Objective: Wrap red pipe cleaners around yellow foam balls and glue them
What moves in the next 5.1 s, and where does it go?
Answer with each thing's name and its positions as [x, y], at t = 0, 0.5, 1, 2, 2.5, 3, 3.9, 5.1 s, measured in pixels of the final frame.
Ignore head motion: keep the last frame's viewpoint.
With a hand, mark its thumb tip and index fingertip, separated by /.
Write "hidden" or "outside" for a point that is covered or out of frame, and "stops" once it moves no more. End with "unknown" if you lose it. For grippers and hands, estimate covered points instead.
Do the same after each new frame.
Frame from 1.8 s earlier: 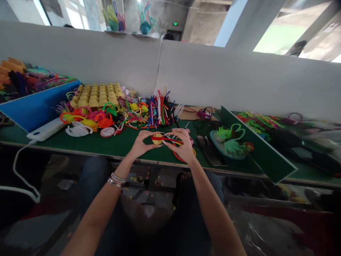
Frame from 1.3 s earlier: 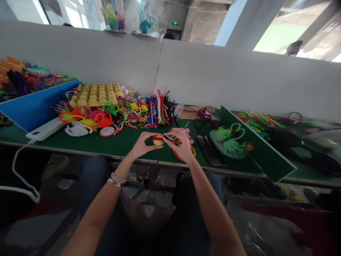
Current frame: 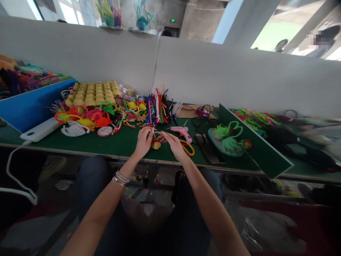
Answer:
yellow foam ball with red pipe cleaner: [156, 144] [156, 144] [156, 144] [155, 145] [155, 139] [155, 137] [155, 137] [154, 140]
left hand: [153, 131]/[154, 135] [152, 130]/[153, 134] [148, 128]/[148, 139] [161, 155]/[158, 137] [159, 146]/[156, 135] [159, 145]/[156, 131] [158, 146]/[157, 132] [151, 134]/[156, 134]
right hand: [163, 133]/[157, 132] [163, 133]/[157, 132] [164, 133]/[158, 132] [165, 134]/[161, 132] [164, 135]/[165, 138] [163, 137]/[165, 140] [161, 142]/[164, 141] [181, 135]/[188, 134]

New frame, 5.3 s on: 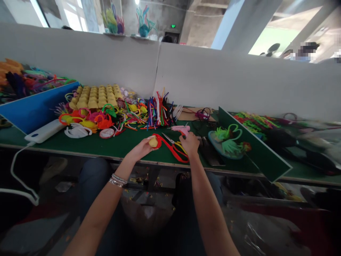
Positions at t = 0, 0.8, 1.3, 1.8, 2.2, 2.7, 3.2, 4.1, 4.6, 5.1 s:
yellow foam ball with red pipe cleaner: [155, 142] [149, 137] [150, 137] [150, 137] [150, 137] [149, 138] [149, 140] [146, 141] [158, 139] [159, 142]
pink glue gun: [183, 129] [178, 124] [176, 126] [176, 126] [176, 126] [176, 126] [178, 128] [187, 133] stops
left hand: [151, 135]/[156, 137] [145, 131]/[153, 136] [146, 131]/[152, 138] [146, 131]/[151, 139] [147, 132]/[151, 139] [146, 131]/[151, 138] [146, 133]/[151, 139] [141, 129]/[151, 137] [158, 139]/[158, 136] [161, 147]/[159, 134]
right hand: [182, 137]/[187, 135] [175, 133]/[183, 127] [175, 134]/[180, 129] [176, 134]/[180, 129] [177, 134]/[180, 129] [178, 134]/[181, 129] [175, 135]/[182, 129] [184, 137]/[189, 138] [184, 130]/[179, 133] [169, 143]/[173, 148]

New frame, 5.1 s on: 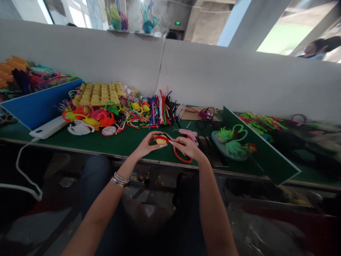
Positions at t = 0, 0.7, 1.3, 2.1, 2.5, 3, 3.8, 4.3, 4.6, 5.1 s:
left hand: [163, 146]/[162, 133] [165, 155]/[167, 141] [165, 152]/[166, 138] [164, 151]/[167, 140] [163, 152]/[167, 139] [164, 153]/[167, 140] [163, 153]/[167, 142] [164, 148]/[164, 133] [164, 147]/[163, 131] [163, 144]/[162, 131]
right hand: [171, 143]/[175, 147] [171, 145]/[174, 148] [170, 148]/[175, 149] [169, 149]/[176, 151] [170, 148]/[175, 151] [170, 149]/[175, 151] [169, 150]/[174, 153] [178, 140]/[175, 147] [176, 141]/[175, 151] [171, 141]/[169, 151]

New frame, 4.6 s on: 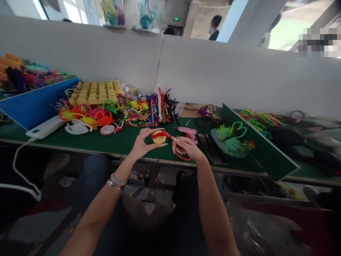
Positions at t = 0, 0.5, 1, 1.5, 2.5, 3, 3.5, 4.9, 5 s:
yellow foam ball with red pipe cleaner: [159, 137] [158, 136] [160, 139] [159, 137] [159, 142] [160, 142] [150, 132] [150, 139] [150, 138]
left hand: [163, 145]/[162, 130] [162, 143]/[161, 129] [163, 144]/[158, 130] [161, 142]/[157, 132] [162, 147]/[163, 135] [163, 149]/[163, 137] [151, 130]/[150, 130] [149, 134]/[148, 132] [148, 135]/[148, 132]
right hand: [175, 139]/[174, 149] [170, 140]/[168, 149] [171, 136]/[171, 140] [171, 136]/[170, 131] [166, 144]/[166, 138] [166, 145]/[165, 140] [177, 134]/[180, 126] [179, 117]/[182, 117] [178, 116]/[181, 116]

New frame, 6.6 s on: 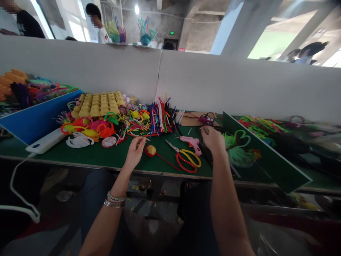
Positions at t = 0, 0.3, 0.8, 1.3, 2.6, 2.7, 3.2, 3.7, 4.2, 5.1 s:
pink glue gun: [192, 143] [191, 142] [188, 140] [187, 122] [151, 132] [149, 131] [144, 126] [119, 113] [159, 130] [166, 136]
long translucent glue stick: [229, 162] [226, 166] [227, 173] [227, 173] hidden hidden hidden hidden [206, 122] [218, 134]
left hand: [145, 139]/[146, 140] [146, 139]/[147, 140] [158, 146]/[160, 147] [186, 160]/[185, 148] [162, 134]/[164, 131] [162, 133]/[164, 131] [158, 130]/[160, 129] [133, 120]/[140, 118] [168, 136]/[172, 135] [169, 144]/[175, 144]
right hand: [204, 130]/[204, 129] [190, 145]/[195, 142] [192, 147]/[194, 147] [187, 134]/[188, 134] [177, 142]/[178, 134] [183, 141]/[181, 134] [197, 129]/[195, 127] [206, 128]/[207, 127] [198, 118]/[197, 127] [231, 124]/[223, 136]

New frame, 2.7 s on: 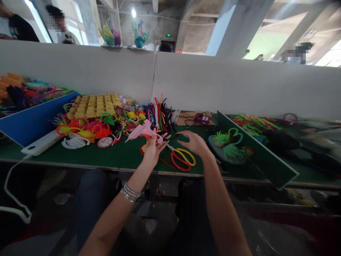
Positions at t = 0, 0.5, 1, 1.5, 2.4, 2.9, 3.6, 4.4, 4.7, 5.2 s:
pink glue gun: [144, 130] [138, 125] [112, 113] [153, 128] [160, 134] [161, 135] [158, 134] [158, 136] [160, 135] [157, 134]
long translucent glue stick: hidden hidden hidden [199, 120] [209, 131] [205, 133] [202, 134] [201, 135] [200, 135] [194, 134]
left hand: [156, 132]/[159, 130] [152, 129]/[155, 128] [126, 119]/[133, 117] [162, 135]/[167, 134] [164, 142]/[170, 143] [164, 142]/[169, 143] [164, 142]/[166, 143] [167, 146]/[168, 146] [168, 145]/[168, 146] [166, 144]/[166, 144]
right hand: [178, 140]/[177, 133] [192, 128]/[190, 127] [201, 127]/[202, 126] [192, 117]/[192, 125] [222, 121]/[214, 133] [215, 122]/[209, 135] [209, 123]/[203, 136] [207, 124]/[202, 137] [204, 125]/[200, 137] [196, 125]/[191, 129]

